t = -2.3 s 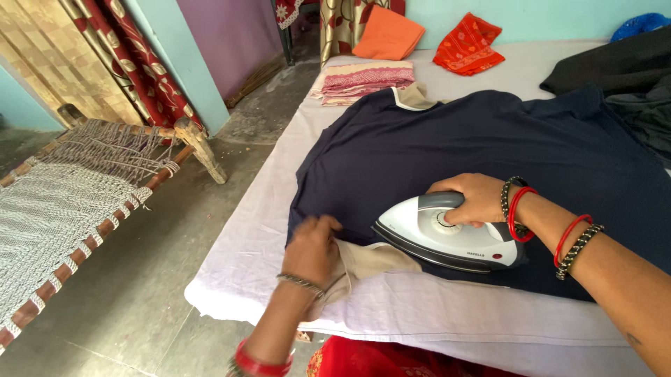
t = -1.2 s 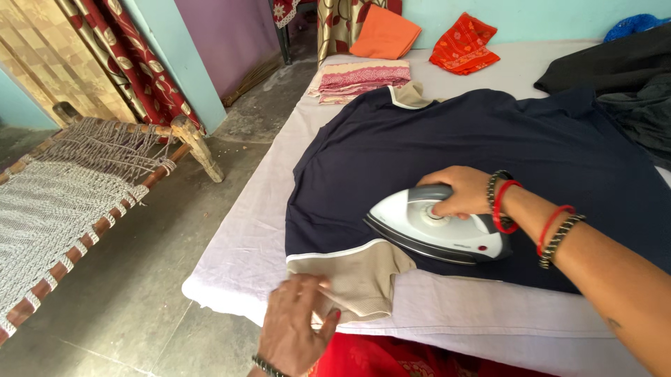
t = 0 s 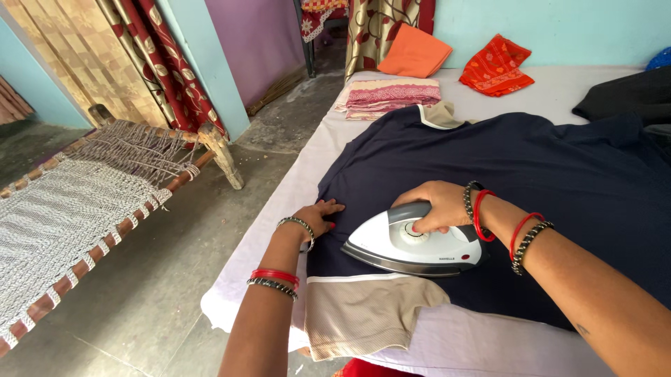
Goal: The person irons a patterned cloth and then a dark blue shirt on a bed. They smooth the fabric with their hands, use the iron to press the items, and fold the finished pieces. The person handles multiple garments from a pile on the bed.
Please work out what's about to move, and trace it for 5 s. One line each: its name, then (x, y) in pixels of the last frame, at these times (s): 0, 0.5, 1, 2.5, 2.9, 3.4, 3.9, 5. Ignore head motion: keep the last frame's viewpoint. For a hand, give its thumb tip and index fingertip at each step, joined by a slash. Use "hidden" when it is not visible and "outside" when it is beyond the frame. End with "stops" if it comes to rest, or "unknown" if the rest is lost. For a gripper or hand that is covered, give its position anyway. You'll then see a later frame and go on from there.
white and grey electric iron: (415, 241) (367, 257) (425, 254) (492, 241) (497, 238) (498, 211) (461, 232) (428, 241)
dark blue shirt with beige sleeves: (488, 204) (488, 204) (488, 204) (499, 202) (500, 190) (489, 211) (484, 195) (484, 195)
left hand: (329, 226)/(343, 207) (322, 216)/(343, 207) (326, 222)/(340, 207) (307, 277)/(324, 274) (342, 219)/(337, 191) (397, 244)/(393, 236) (334, 239)/(326, 242) (338, 276)/(349, 268)
right hand: (416, 231)/(392, 215) (371, 246)/(343, 236) (426, 243)/(401, 225) (416, 293)/(411, 284) (446, 219)/(452, 193) (495, 199)/(513, 191) (452, 218)/(469, 206) (425, 232)/(427, 207)

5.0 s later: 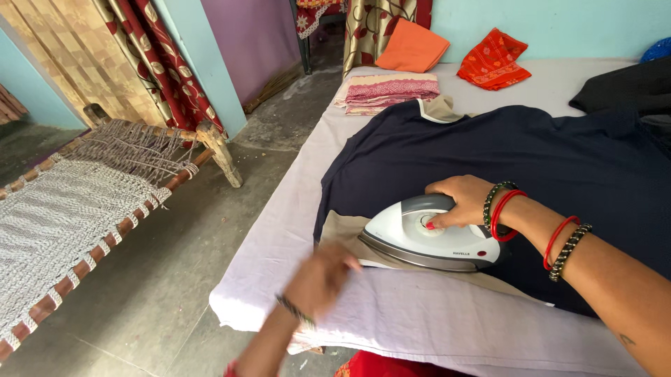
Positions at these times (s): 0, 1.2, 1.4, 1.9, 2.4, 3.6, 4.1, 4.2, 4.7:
white and grey electric iron: (432, 236) (398, 232) (385, 233) (370, 229) (388, 220) (491, 227) stops
left hand: (343, 272)/(353, 264) (328, 269)/(324, 263) (312, 262)/(315, 260) (288, 218)/(290, 196) (318, 228)/(313, 204) (394, 239)/(407, 221) (371, 266)/(378, 251) (366, 268)/(368, 238) (387, 226)/(388, 199)
right hand: (429, 227)/(429, 202) (393, 223)/(392, 201) (384, 223)/(379, 197) (369, 220)/(364, 196) (383, 208)/(383, 183) (487, 214)/(491, 187) stops

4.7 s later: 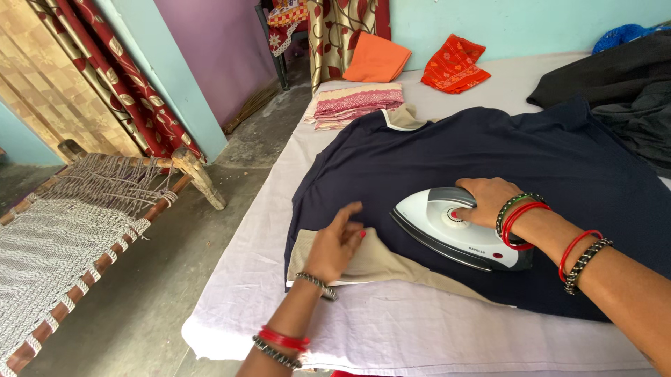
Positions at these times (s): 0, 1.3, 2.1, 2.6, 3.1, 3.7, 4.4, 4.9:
white and grey electric iron: (461, 229) (637, 254) outside outside outside (664, 297) (574, 234) (623, 220)
left hand: (358, 237)/(358, 210) (497, 254)/(472, 217) (493, 252)/(471, 220) (495, 253)/(472, 220) (494, 254)/(471, 219) (496, 254)/(473, 220) (493, 270)/(479, 237) (493, 272)/(471, 227)
right hand: (455, 215)/(458, 186) (638, 234)/(653, 204) outside outside outside outside/(667, 258) (568, 217)/(573, 191) (625, 200)/(647, 174)

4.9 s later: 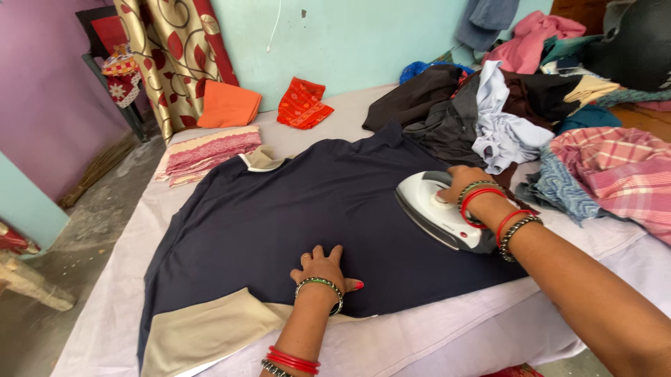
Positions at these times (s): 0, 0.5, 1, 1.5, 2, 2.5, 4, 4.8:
white and grey electric iron: (443, 212) (503, 219) (441, 256) (353, 211) (426, 207) (520, 220) (574, 214) (513, 227)
dark blue shirt with beige sleeves: (320, 228) (320, 228) (320, 228) (320, 228) (320, 228) (320, 228) (320, 228) (341, 234)
left hand: (362, 286)/(340, 248) (364, 286)/(339, 249) (361, 289)/(327, 246) (363, 295)/(329, 242) (361, 298)/(328, 242) (357, 299)/(326, 244) (340, 288)/(319, 244) (188, 375)/(201, 347)
right hand: (439, 196)/(448, 172) (497, 202)/(507, 186) (437, 232)/(444, 213) (366, 195)/(375, 175) (434, 192)/(444, 169) (505, 205)/(516, 193) (546, 191)/(552, 182) (513, 262)/(508, 255)

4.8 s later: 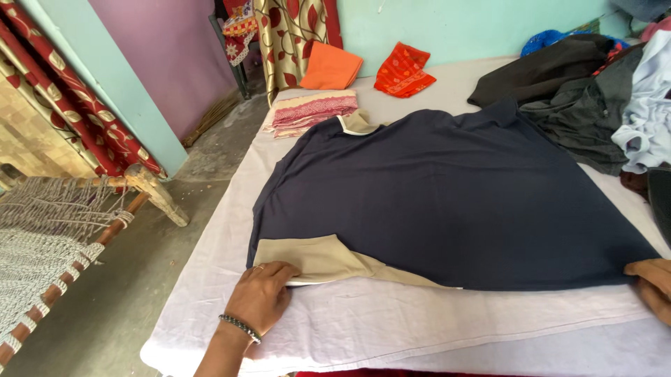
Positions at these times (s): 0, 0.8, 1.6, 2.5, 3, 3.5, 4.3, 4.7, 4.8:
dark blue shirt with beige sleeves: (430, 204) (441, 173) (435, 170) (437, 169) (435, 166) (432, 164) (432, 164) (428, 167) (427, 165)
left hand: (285, 289)/(296, 270) (279, 204)/(279, 190) (298, 177)/(282, 164) (291, 173)/(272, 172) (279, 185)/(260, 174) (307, 183)/(299, 172) (340, 222)/(346, 210) (298, 214)/(307, 203) (293, 211)/(300, 202)
right hand: (633, 277)/(627, 268) (656, 179)/(642, 166) (564, 170)/(593, 161) (586, 182)/(607, 190) (587, 180)/(614, 181) (569, 176)/(593, 172) (475, 221)/(464, 207) (565, 208)/(546, 192) (576, 199)/(559, 185)

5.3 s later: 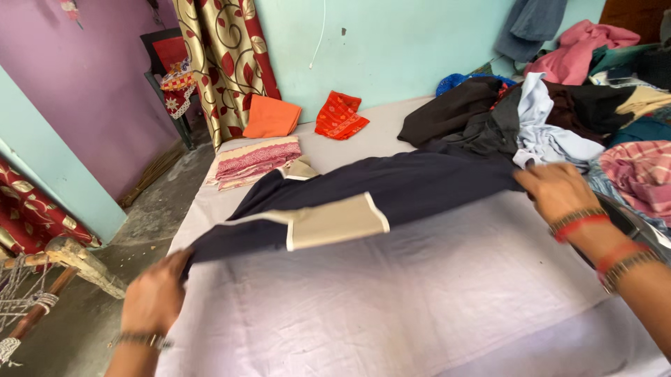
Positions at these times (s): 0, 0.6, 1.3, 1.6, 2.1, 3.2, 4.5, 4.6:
dark blue shirt with beige sleeves: (367, 199) (369, 273) (379, 264) (381, 262) (391, 245) (381, 260) (338, 262) (337, 264)
left hand: (177, 277)/(188, 253) outside/(187, 370) (366, 323)/(357, 281) (324, 250)/(322, 245) (329, 200)/(321, 196) (242, 181)/(223, 177) (212, 271)/(204, 273) (205, 275)/(201, 272)
right hand: (541, 193)/(518, 177) (578, 308)/(549, 284) (483, 273)/(476, 245) (487, 198)/(486, 194) (447, 179)/(460, 177) (330, 197)/(322, 185) (263, 214)/(261, 200) (250, 224)/(245, 212)

